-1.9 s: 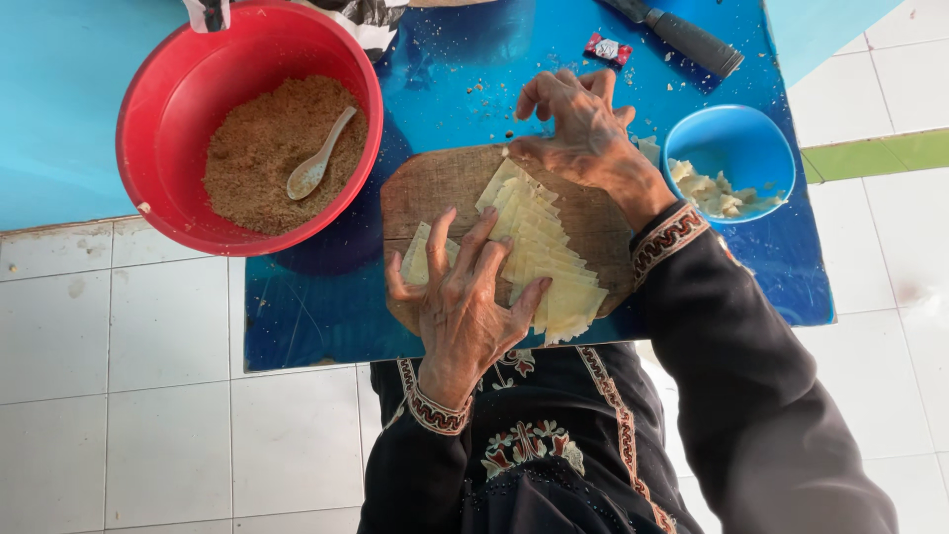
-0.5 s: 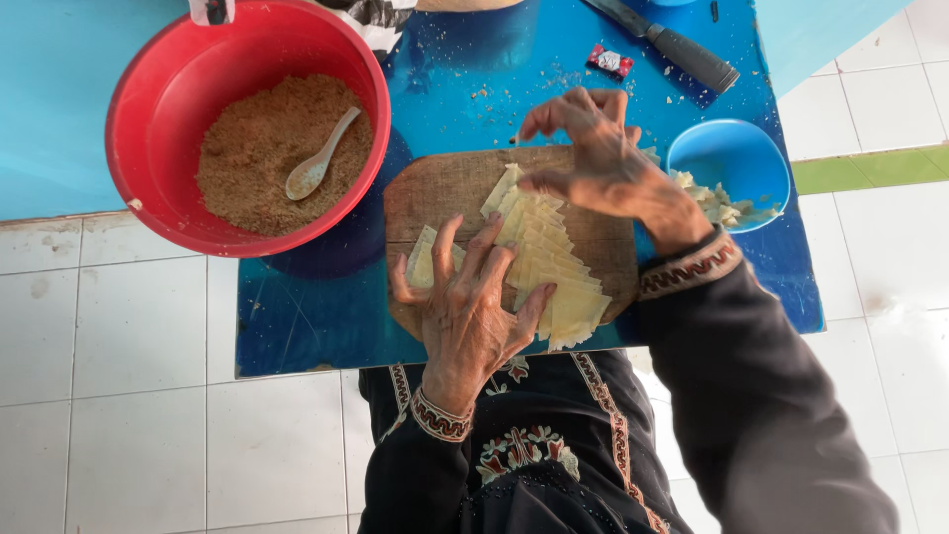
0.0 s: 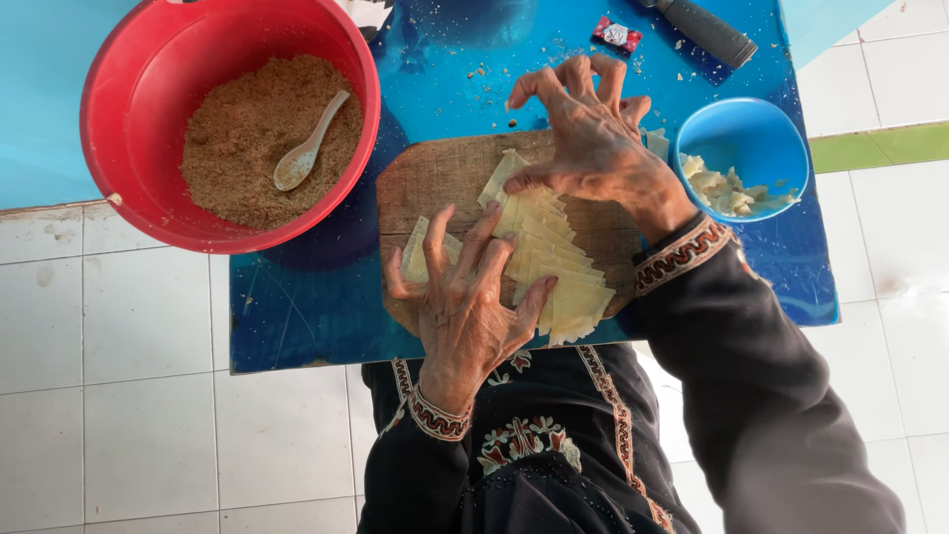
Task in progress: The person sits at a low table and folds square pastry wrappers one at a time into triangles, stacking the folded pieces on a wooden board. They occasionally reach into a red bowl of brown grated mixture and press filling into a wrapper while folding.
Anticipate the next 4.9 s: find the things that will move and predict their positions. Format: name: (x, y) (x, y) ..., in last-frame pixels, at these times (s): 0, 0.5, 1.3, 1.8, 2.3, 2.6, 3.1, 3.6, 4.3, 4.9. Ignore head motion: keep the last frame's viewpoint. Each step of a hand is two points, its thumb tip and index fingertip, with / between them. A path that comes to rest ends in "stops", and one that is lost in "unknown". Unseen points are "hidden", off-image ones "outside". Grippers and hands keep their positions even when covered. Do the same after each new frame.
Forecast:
left hand: (554, 277)/(512, 252) (555, 278)/(513, 251) (556, 277)/(513, 252) (549, 280)/(512, 247) (559, 297)/(513, 252) (556, 299)/(511, 256) (557, 298)/(512, 253) (557, 298)/(511, 256) (561, 298)/(510, 257) (566, 308)/(509, 235)
right hand: (516, 206)/(517, 109) (537, 255)/(527, 158) (508, 164)/(524, 80) (566, 306)/(551, 214) (544, 287)/(532, 182) (533, 251)/(534, 138) (563, 257)/(548, 164) (537, 232)/(524, 122) (516, 142)/(530, 64) (742, 239)/(746, 197)

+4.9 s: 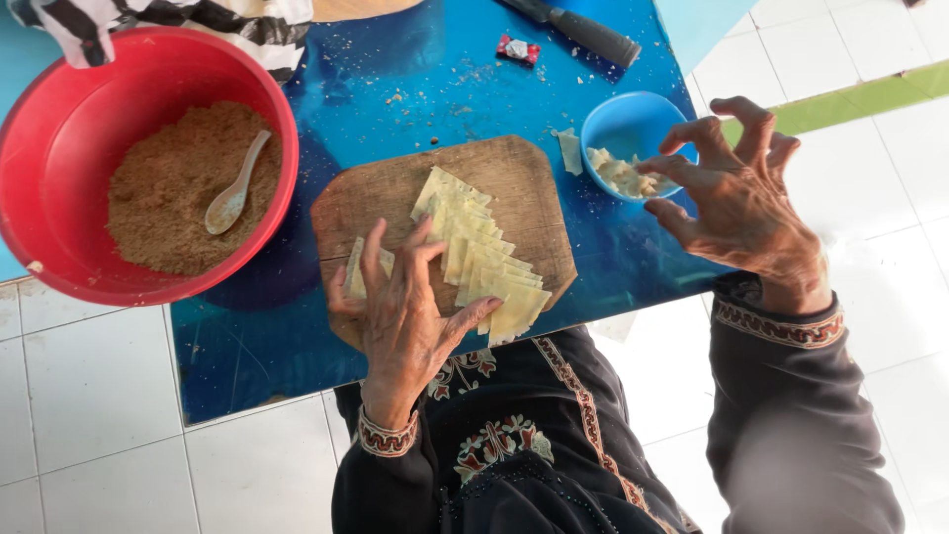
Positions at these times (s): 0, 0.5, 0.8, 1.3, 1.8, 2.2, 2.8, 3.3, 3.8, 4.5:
left hand: (505, 303)/(440, 242) (505, 307)/(430, 225) (505, 302)/(448, 280) (493, 298)/(444, 274) (498, 345)/(489, 322) (513, 329)/(483, 323) (497, 324)/(489, 320) (478, 317)/(469, 310) (388, 302)/(358, 279) (394, 307)/(366, 284)
right hand: (655, 217)/(650, 179) (626, 220)/(643, 202) (611, 255)/(637, 218) (515, 320)/(525, 279) (514, 324)/(529, 270) (524, 313)/(541, 257) (550, 310)/(567, 261) (522, 301)/(510, 268) (381, 273)/(375, 260) (370, 224)/(360, 160)

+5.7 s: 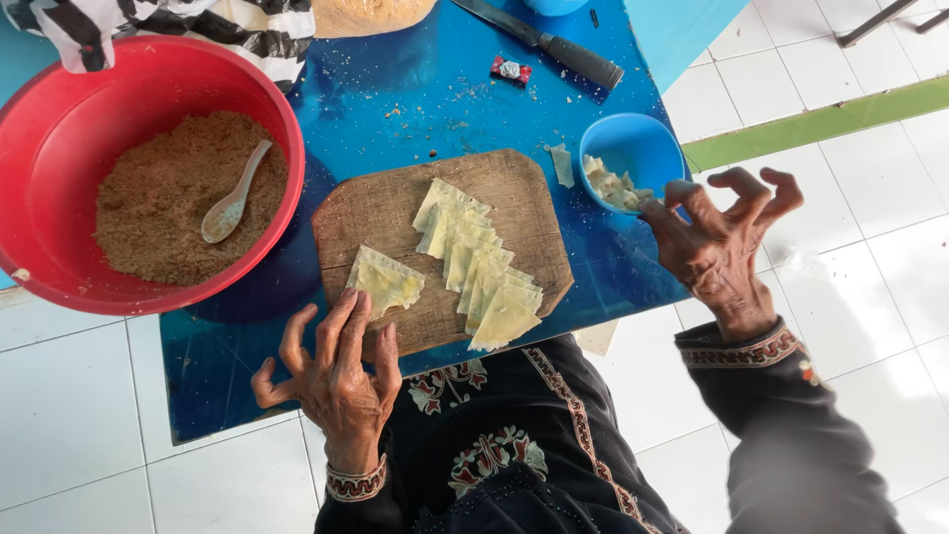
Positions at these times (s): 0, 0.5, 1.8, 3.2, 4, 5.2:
white plastic spoon: (236, 197) (236, 197) (236, 197) (236, 197) (236, 197) (238, 168)
left hand: (388, 321)/(363, 299) (387, 321)/(362, 300) (368, 304)/(361, 294) (430, 338)/(345, 279) (347, 287)/(296, 262) (269, 271)/(211, 265)
right hand: (655, 205)/(647, 209) (632, 247)/(659, 216) (603, 358)/(612, 328) (556, 287)/(564, 257) (516, 331)/(517, 298) (274, 173)/(251, 140)

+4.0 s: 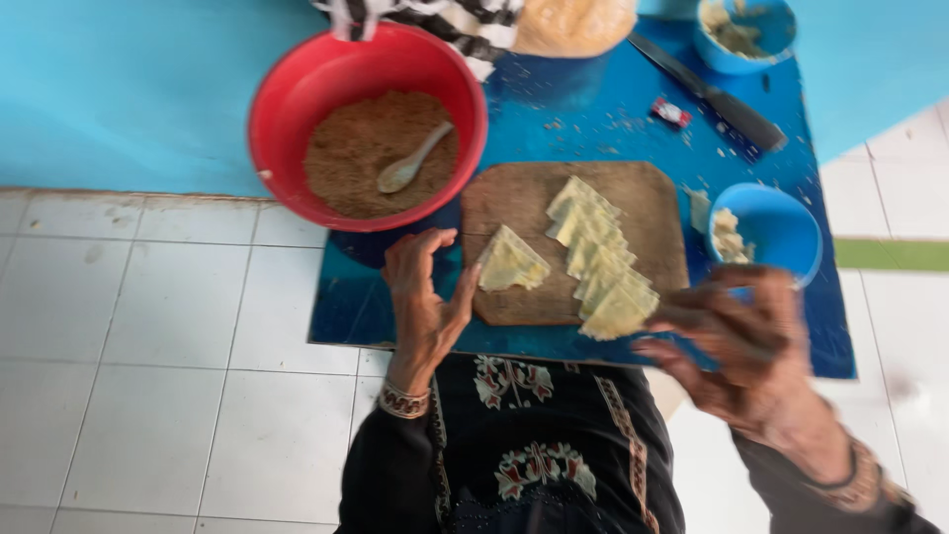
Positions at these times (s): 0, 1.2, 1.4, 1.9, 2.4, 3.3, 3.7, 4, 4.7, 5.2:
white plastic spoon: (412, 162) (421, 147) (433, 161) (423, 167) (529, 240) (532, 258) (438, 170) (413, 188) stops
red bowl of brown filling: (368, 126) (344, 121) (341, 123) (337, 136) (355, 148) stops
left hand: (479, 269)/(450, 235) (425, 236)/(387, 218) (424, 237)/(389, 220) (419, 241)/(376, 228) (490, 294)/(467, 279) (488, 289)/(475, 283) (489, 288)/(477, 280) (490, 290)/(479, 283) (492, 297)/(486, 288) (499, 300)/(492, 290)
right hand: (634, 351)/(648, 320) (449, 159)/(441, 128) (457, 167)/(440, 145) (463, 143)/(451, 155) (577, 231)/(561, 225) (577, 264)/(559, 247) (475, 182)/(444, 163) (504, 241)/(495, 212) (550, 288)/(547, 277) (526, 299)/(513, 279)

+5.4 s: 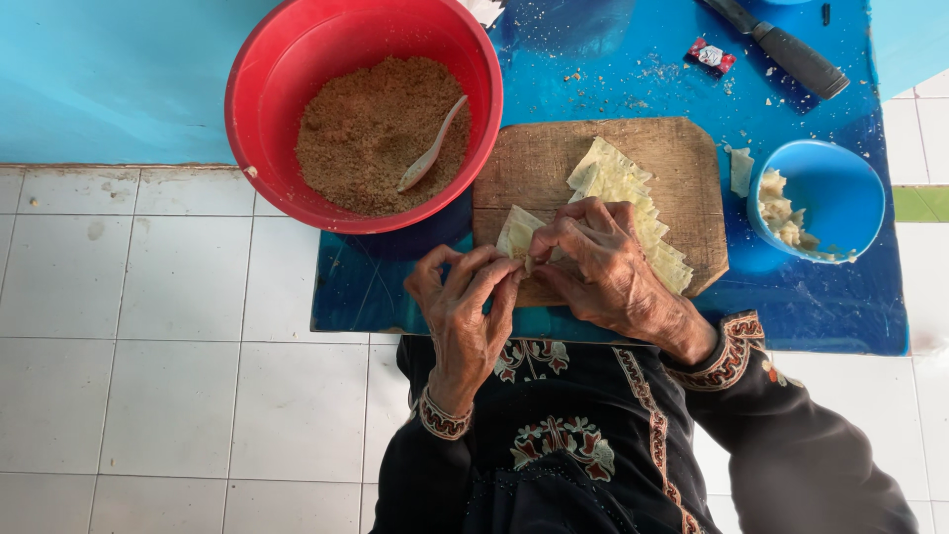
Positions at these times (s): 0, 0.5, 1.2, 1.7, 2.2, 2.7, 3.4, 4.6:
pale triangular pastry wrapper: (520, 240) (517, 240) (519, 246) (517, 246) (508, 248) (496, 253) (506, 245) (509, 244)
left hand: (523, 274)/(515, 262) (510, 281)/(490, 240) (513, 275)/(507, 262) (513, 280)/(501, 255) (506, 279)/(498, 265) (501, 287)/(494, 275) (513, 281)/(506, 263) (504, 276)/(501, 260)
right hand: (541, 277)/(536, 251) (525, 297)/(516, 260) (544, 292)/(529, 264) (534, 276)/(529, 265) (520, 278)/(519, 265) (508, 282)/(507, 265) (518, 274)/(515, 256) (525, 277)/(518, 259)

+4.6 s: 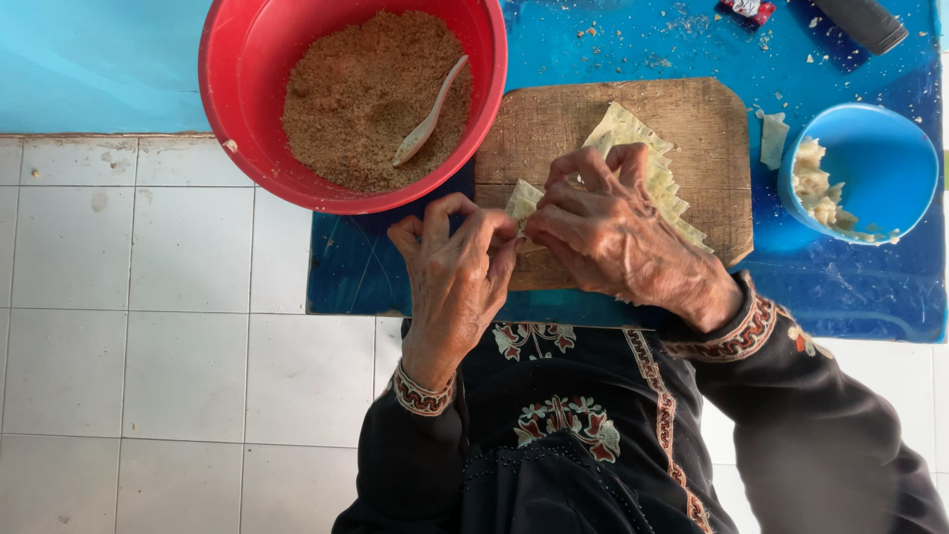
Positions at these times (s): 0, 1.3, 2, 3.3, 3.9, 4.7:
pale triangular pastry wrapper: (523, 212) (526, 200) (526, 197) (529, 191) (514, 197) (566, 138)
left hand: (518, 246)/(515, 228) (520, 233)/(520, 215) (527, 232)/(525, 219) (522, 223)/(526, 197) (520, 224)/(495, 163) (524, 225)/(485, 156)
right hand: (540, 247)/(533, 228) (544, 236)/(536, 214) (538, 223)/(537, 208) (550, 217)/(539, 191) (522, 235)/(520, 168) (571, 162)/(569, 144)

